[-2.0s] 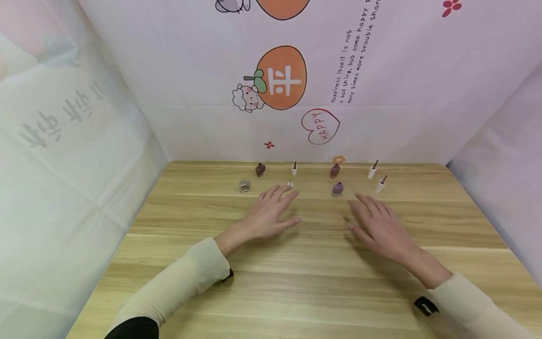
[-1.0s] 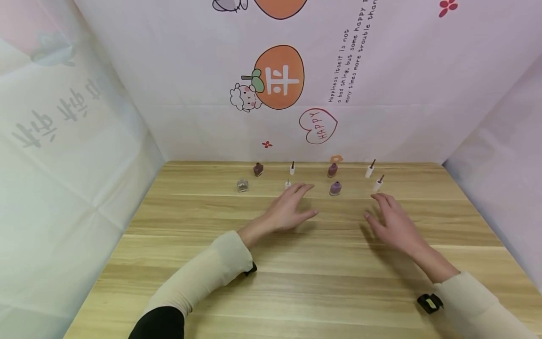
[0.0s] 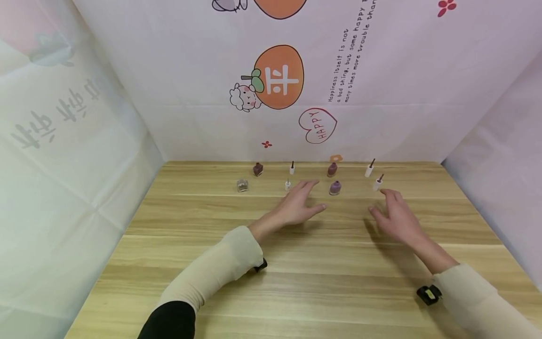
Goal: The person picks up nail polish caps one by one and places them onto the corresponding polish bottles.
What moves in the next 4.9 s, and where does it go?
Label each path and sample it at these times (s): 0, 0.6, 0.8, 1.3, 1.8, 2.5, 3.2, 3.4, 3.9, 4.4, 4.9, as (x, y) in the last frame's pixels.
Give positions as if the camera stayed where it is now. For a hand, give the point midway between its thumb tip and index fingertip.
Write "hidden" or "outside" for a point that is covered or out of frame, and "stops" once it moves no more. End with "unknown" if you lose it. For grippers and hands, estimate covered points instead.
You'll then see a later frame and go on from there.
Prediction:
left hand: (328, 192) (332, 193) (334, 192) (337, 191) (339, 189) stops
right hand: (382, 198) (385, 196) (386, 194) (388, 191) (390, 189) (388, 187) (386, 186) (385, 186) (384, 184) stops

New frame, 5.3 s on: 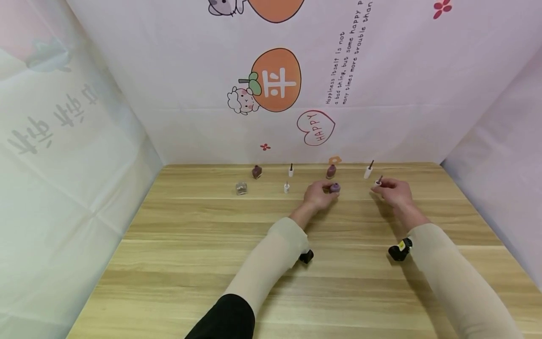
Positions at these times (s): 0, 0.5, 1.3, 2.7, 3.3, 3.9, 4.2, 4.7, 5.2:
purple nail polish bottle: (335, 188) (334, 188) (329, 190) (311, 196) (305, 197) (303, 199) stops
white brush cap with purple tip: (377, 184) (378, 184) (368, 188) (343, 194) (338, 192) (334, 190) (333, 190) (330, 190) (328, 191)
left hand: (342, 189) (343, 190) (339, 192) (321, 199) (315, 200) (312, 203) stops
right hand: (380, 185) (380, 184) (371, 188) (347, 197) (341, 194) (340, 189) (340, 189) (337, 189) (334, 190)

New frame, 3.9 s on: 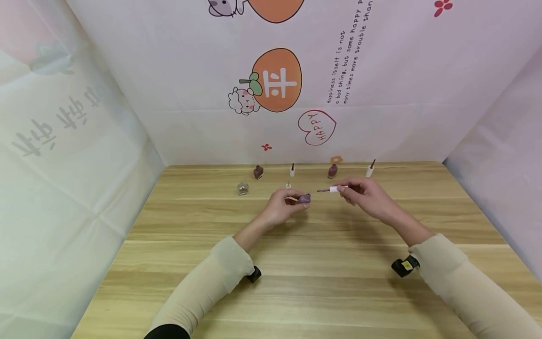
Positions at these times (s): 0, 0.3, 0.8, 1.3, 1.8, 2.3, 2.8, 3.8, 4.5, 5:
white brush cap with purple tip: (335, 189) (334, 189) (332, 190) (330, 190) (328, 191) (325, 192) (324, 193) (322, 195) (319, 197) (318, 198)
right hand: (342, 188) (341, 189) (338, 188) (336, 189) (334, 190) (331, 191) (329, 192) stops

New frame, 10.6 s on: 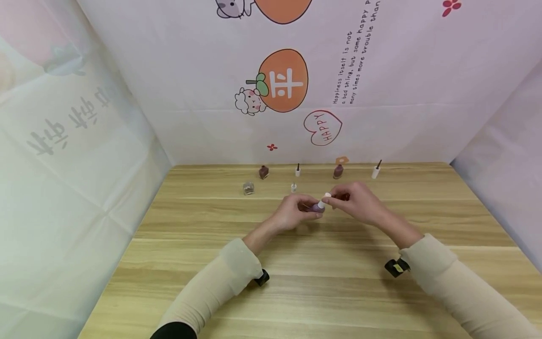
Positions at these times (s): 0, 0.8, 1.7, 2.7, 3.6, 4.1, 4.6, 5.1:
purple nail polish bottle: (318, 208) (324, 206) (342, 203) (376, 192) (390, 198) stops
white brush cap with purple tip: (324, 200) (328, 197) (345, 194) (381, 183) (395, 189) stops
left hand: (328, 210) (334, 208) (351, 204) (381, 190) (393, 197) (387, 194) (370, 192) (348, 198)
right hand: (330, 203) (332, 198) (352, 195) (386, 183) (401, 189) (406, 188) (402, 194) (373, 203)

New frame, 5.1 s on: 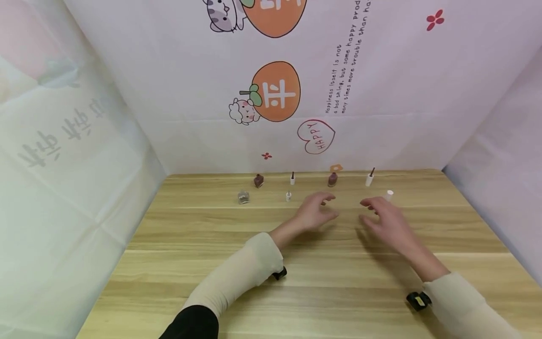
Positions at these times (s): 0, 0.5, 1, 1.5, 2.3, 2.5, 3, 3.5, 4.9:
white brush cap with mauve tip: (369, 180) (369, 180) (369, 180) (369, 180) (370, 177) (370, 177) (370, 176) (369, 177) (358, 175)
left hand: (342, 205) (336, 198) (335, 186) (335, 184) (335, 179) (336, 178) (337, 179) (339, 179) (336, 183)
right hand: (366, 210) (358, 199) (367, 188) (372, 183) (372, 179) (372, 177) (371, 177) (372, 177) (360, 176)

